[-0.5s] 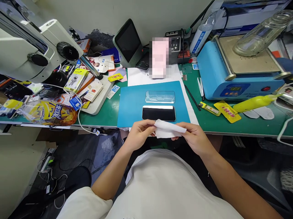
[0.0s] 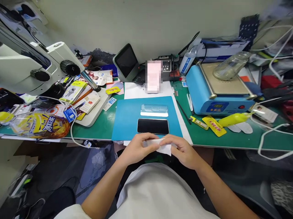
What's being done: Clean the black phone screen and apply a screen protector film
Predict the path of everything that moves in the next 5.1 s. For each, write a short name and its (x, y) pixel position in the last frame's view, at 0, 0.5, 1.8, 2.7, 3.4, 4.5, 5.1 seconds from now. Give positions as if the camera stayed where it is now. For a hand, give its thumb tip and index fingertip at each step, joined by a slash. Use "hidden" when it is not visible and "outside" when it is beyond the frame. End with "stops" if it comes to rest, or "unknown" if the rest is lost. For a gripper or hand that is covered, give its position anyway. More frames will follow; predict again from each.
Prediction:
white cleaning cloth: (161, 147) (147, 124) (157, 124) (164, 123) (164, 124) (159, 125) (161, 121)
left hand: (160, 145)/(160, 142) (147, 128)/(150, 129) (170, 146)/(162, 125) (179, 141)/(169, 122) (179, 145)/(170, 124) (171, 144)/(164, 125) (178, 139)/(165, 120)
right hand: (167, 145)/(159, 147) (178, 124)/(173, 120) (176, 125)/(171, 122) stops

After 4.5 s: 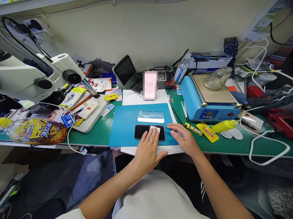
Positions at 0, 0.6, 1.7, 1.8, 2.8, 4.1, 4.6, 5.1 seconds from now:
white cleaning cloth: (155, 131) (157, 127) (152, 126) (152, 127) (159, 131) (140, 131) (159, 130) (146, 140)
left hand: (167, 150)/(160, 131) (173, 145)/(161, 126) (169, 143)/(157, 125) (169, 145)/(157, 126) (175, 152)/(165, 130) (152, 147)/(145, 130) (176, 151)/(164, 130) (137, 140)/(148, 141)
right hand: (171, 130)/(166, 128) (170, 131)/(166, 128) (170, 131)/(166, 127) (170, 131)/(166, 127) (170, 131)/(165, 128) (170, 131)/(165, 128) (169, 130)/(165, 128) (157, 117)/(155, 109)

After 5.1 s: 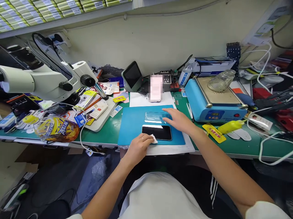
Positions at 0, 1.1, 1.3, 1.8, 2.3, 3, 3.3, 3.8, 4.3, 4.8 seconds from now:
white cleaning cloth: (153, 139) (128, 126) stops
clear screen protector film: (157, 117) (156, 131) stops
left hand: (145, 139)/(155, 140) (148, 141)/(146, 124) (149, 139)/(147, 120) (147, 137)/(148, 121) (148, 138)/(149, 122) (148, 138)/(149, 122) (148, 137)/(148, 122) (148, 137)/(148, 124) stops
right hand: (163, 118)/(161, 110) (161, 137)/(155, 134) (161, 137)/(156, 134) (160, 137)/(156, 125) (160, 139)/(157, 128) stops

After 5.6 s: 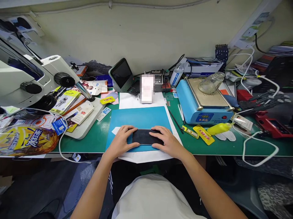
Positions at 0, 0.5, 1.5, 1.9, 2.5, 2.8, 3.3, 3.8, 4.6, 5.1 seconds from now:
white cleaning cloth: (117, 131) (117, 131) (121, 130) (123, 129) (130, 131) (130, 134) (131, 136) (133, 135) (142, 143) (144, 141)
left hand: (138, 142)/(139, 129) (140, 143)/(139, 127) (132, 135)/(134, 126) (121, 130)/(124, 130) (127, 133)/(130, 133) (127, 138)/(130, 139) (133, 138)/(136, 133) (135, 143)/(138, 135) (145, 151)/(147, 145) (147, 151)/(149, 140)
right hand: (152, 144)/(148, 134) (151, 143)/(151, 123) (157, 145)/(157, 124) (157, 144)/(158, 124) (157, 144)/(156, 126) stops

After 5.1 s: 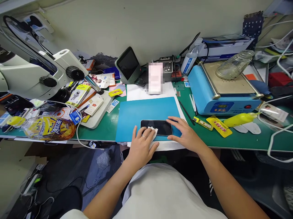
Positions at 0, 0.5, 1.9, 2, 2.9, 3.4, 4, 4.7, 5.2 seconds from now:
white cleaning cloth: (153, 132) (150, 130) (152, 131) (153, 130) (153, 128) (164, 129) (165, 130) (167, 127) (167, 128)
left hand: (156, 141)/(157, 131) (154, 138)/(156, 128) (155, 140)/(156, 130) (156, 138)/(157, 128) (162, 140)/(158, 127) (173, 145)/(169, 129) (172, 143)/(170, 130) (175, 139)/(173, 127) (173, 140)/(171, 128)
right hand: (166, 136)/(164, 119) (166, 136)/(164, 119) (166, 136)/(164, 121) (166, 137)/(164, 121) (167, 136)/(166, 116) (168, 136)/(172, 111) (169, 136)/(171, 112) (174, 136)/(172, 111) (182, 133)/(172, 112)

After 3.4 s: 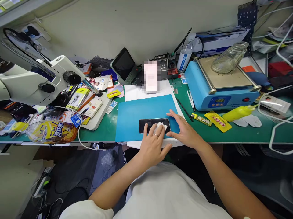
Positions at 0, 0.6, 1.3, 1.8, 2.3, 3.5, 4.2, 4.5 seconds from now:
white cleaning cloth: (162, 127) (163, 127) (165, 124) (165, 126) (162, 129) (146, 130) (136, 119) (135, 119)
left hand: (171, 142)/(166, 127) (169, 140)/(167, 127) (173, 136)/(171, 125) (171, 138)/(169, 126) (168, 141)/(167, 129) (150, 140)/(151, 128) (133, 120)/(135, 120) (132, 119)/(133, 120)
right hand: (165, 133)/(169, 109) (166, 133)/(168, 109) (170, 133)/(169, 109) (178, 130)/(169, 110) (178, 131)/(168, 110) (176, 130)/(167, 111) (168, 127)/(162, 117) (170, 126)/(162, 120)

